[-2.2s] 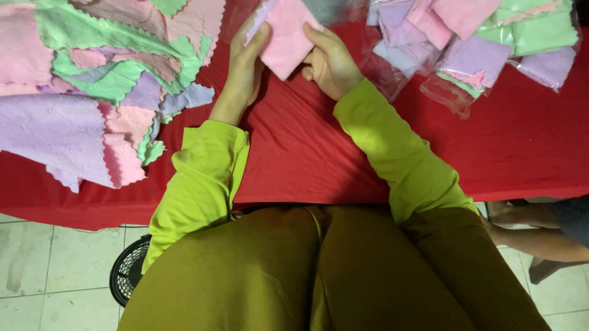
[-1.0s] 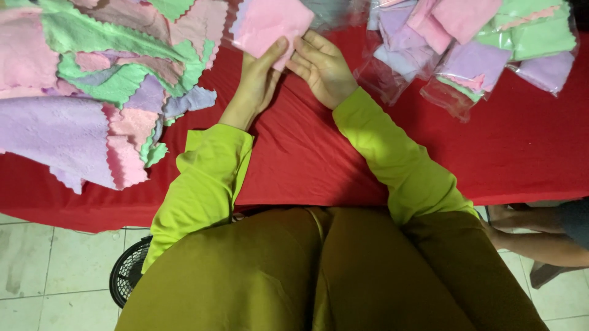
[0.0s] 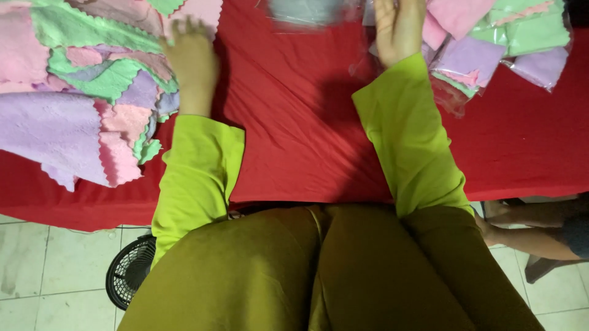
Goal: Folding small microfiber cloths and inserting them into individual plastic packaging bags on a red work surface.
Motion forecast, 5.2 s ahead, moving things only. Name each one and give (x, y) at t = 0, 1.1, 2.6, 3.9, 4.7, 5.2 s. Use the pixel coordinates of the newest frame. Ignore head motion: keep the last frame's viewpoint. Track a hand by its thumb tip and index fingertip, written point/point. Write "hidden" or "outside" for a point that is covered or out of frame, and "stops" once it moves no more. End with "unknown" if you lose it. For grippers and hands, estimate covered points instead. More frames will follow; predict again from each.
pink cloth with green backing: hidden (303, 39) (293, 61) (280, 54) (273, 62) (268, 51)
left hand: (209, 54)/(201, 24) (228, 24)/(227, 23) (274, 65)/(263, 41) (285, 47)/(281, 22) (244, 76)/(265, 73) (252, 48)/(250, 56)

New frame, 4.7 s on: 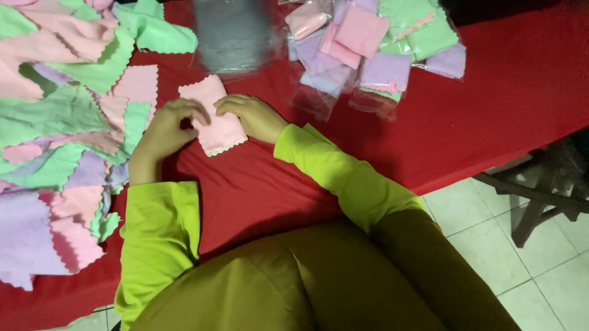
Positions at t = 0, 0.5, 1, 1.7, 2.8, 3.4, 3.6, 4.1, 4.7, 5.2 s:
pink cloth with green backing: (213, 115) (206, 106) (222, 106) (211, 111) (236, 78) (234, 99) (234, 99) (243, 91) (243, 82) (231, 88)
clear plastic bag: hidden hidden hidden (186, 78) (133, 83) (157, 78) (175, 74) (194, 75) (193, 87) (171, 82)
left hand: (188, 133)/(208, 126) (191, 107)/(190, 114) (223, 113)/(224, 103) (183, 84)/(181, 72) (158, 79)/(147, 68) (193, 85)/(192, 79) (200, 87)/(197, 77) (209, 92)/(205, 75) (212, 93)/(204, 73) (221, 101)/(190, 58)
right hand: (244, 115)/(219, 117) (221, 105)/(229, 109) (233, 87)/(237, 82) (224, 104)/(202, 95) (239, 77)/(235, 65) (224, 87)/(218, 73) (224, 87)/(222, 75) (237, 78)/(252, 63) (228, 86)/(265, 36) (234, 65)/(212, 71)

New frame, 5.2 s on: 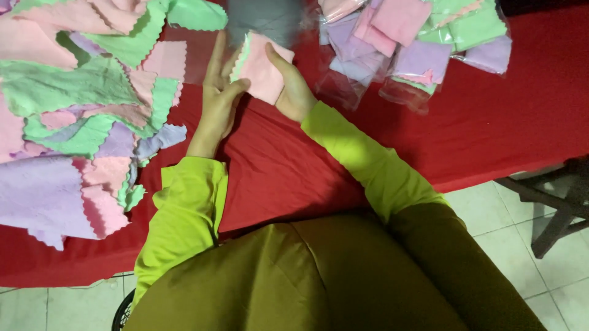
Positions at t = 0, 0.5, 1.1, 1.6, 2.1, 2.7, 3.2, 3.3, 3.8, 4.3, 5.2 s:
pink cloth with green backing: (261, 67) (251, 77) (231, 64) (232, 52) (234, 53) outside hidden hidden hidden hidden hidden
clear plastic bag: (202, 57) (197, 62) (199, 43) (226, 49) (233, 54) outside hidden hidden hidden hidden hidden
green cloth with pink backing: (69, 85) (69, 85) (69, 85) (69, 85) (69, 85) (69, 85) (59, 89) (59, 88) (116, 79) (212, 99) (244, 106)
left hand: (250, 80)/(223, 34) (244, 77)/(230, 39) (242, 73)/(234, 52) (251, 74)/(250, 62) (248, 72)/(248, 60) (238, 89)/(213, 82) (130, 95)/(122, 99) (124, 93)/(122, 96) (205, 59)/(190, 62) (126, 55)/(147, 79) (208, 114)/(181, 72)
right hand: (268, 43)/(244, 48) (256, 53)/(256, 77) (252, 68)/(243, 65) (257, 71)/(247, 56) (260, 67)/(250, 60) (315, 15)/(338, 1) (260, 76)/(258, 60) (254, 83)/(251, 69) (235, 97)/(241, 46) (263, 97)/(267, 90) (293, 106)/(294, 72)

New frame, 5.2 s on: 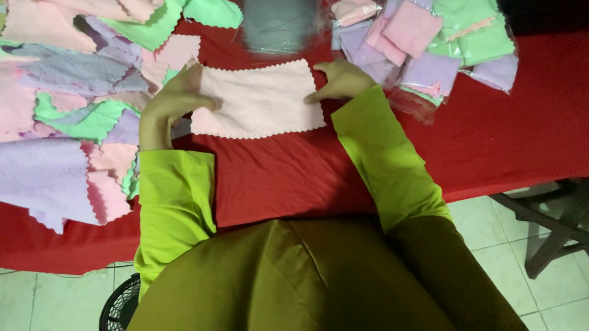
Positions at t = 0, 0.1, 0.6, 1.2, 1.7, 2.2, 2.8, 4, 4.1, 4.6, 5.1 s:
green cloth with pink backing: (258, 99) (261, 100) (271, 98) (271, 98) (272, 98) (275, 98) (264, 102) (250, 102) (249, 101) (248, 97) (245, 92)
left hand: (220, 105)/(195, 63) (231, 97)/(199, 53) (246, 82)/(248, 62) (263, 93)/(243, 69) (268, 95)/(251, 73) (283, 103)/(261, 76) (246, 63)/(243, 55) (232, 109)/(251, 109) (225, 116)/(249, 113) (239, 110)/(245, 106) (234, 101)/(238, 103)
right hand: (303, 104)/(306, 71) (288, 89)/(292, 63) (255, 93)/(267, 53) (264, 98)/(269, 69) (276, 113)/(278, 94) (309, 112)/(326, 107) (284, 103)/(284, 100) (275, 96)/(256, 100) (280, 98)/(257, 102) (275, 104)/(257, 101) (264, 123)/(255, 95)

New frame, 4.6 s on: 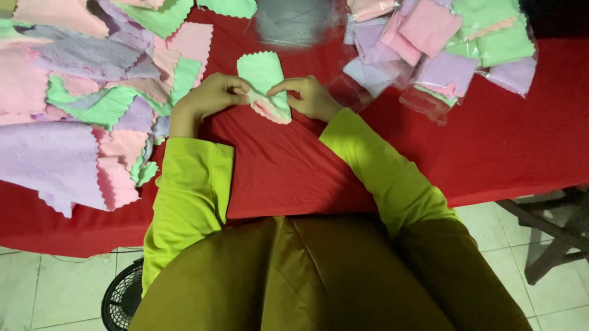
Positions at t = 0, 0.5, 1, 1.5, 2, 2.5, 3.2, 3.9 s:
green cloth with pink backing: (264, 86) (261, 81) (263, 81) (268, 87) (278, 84) (276, 84) (268, 85) (296, 61)
clear plastic bag: hidden hidden hidden hidden hidden (290, 23) (210, 26) (188, 23)
left hand: (250, 101)/(256, 98) (245, 92)/(249, 94) (246, 94)/(253, 95) (259, 80)/(253, 79) (275, 84)/(275, 74) (278, 84)/(277, 64) (228, 41)/(229, 38) (214, 34)/(212, 25)
right hand: (286, 96)/(268, 93) (275, 116)/(267, 86) (272, 104)/(266, 94) (276, 74)/(278, 71) (278, 70)/(285, 65) (284, 37)/(283, 28) (282, 80)/(283, 69) (298, 61)/(293, 43)

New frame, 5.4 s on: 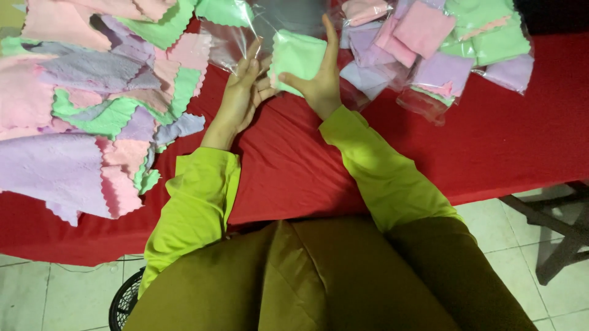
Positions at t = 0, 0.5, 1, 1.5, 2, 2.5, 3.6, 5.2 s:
green cloth with pink backing: (297, 63) (296, 67) (279, 67) (271, 64) (266, 54) (259, 58) hidden hidden
clear plastic bag: (232, 41) (238, 54) (216, 49) (238, 48) (246, 43) (255, 58) hidden hidden
left hand: (258, 60)/(261, 39) (281, 72)/(263, 40) (264, 66)/(254, 28) (274, 76)/(273, 56) (275, 77)/(273, 56) (276, 78)/(272, 59) (240, 81)/(206, 71) unknown
right hand: (278, 75)/(325, 18) (301, 52)/(303, 47) (299, 50)/(275, 52) (297, 55)/(272, 55) (285, 71)/(277, 63) (287, 72)/(281, 71) (380, 16)/(373, 8) (317, 51)/(302, 51)

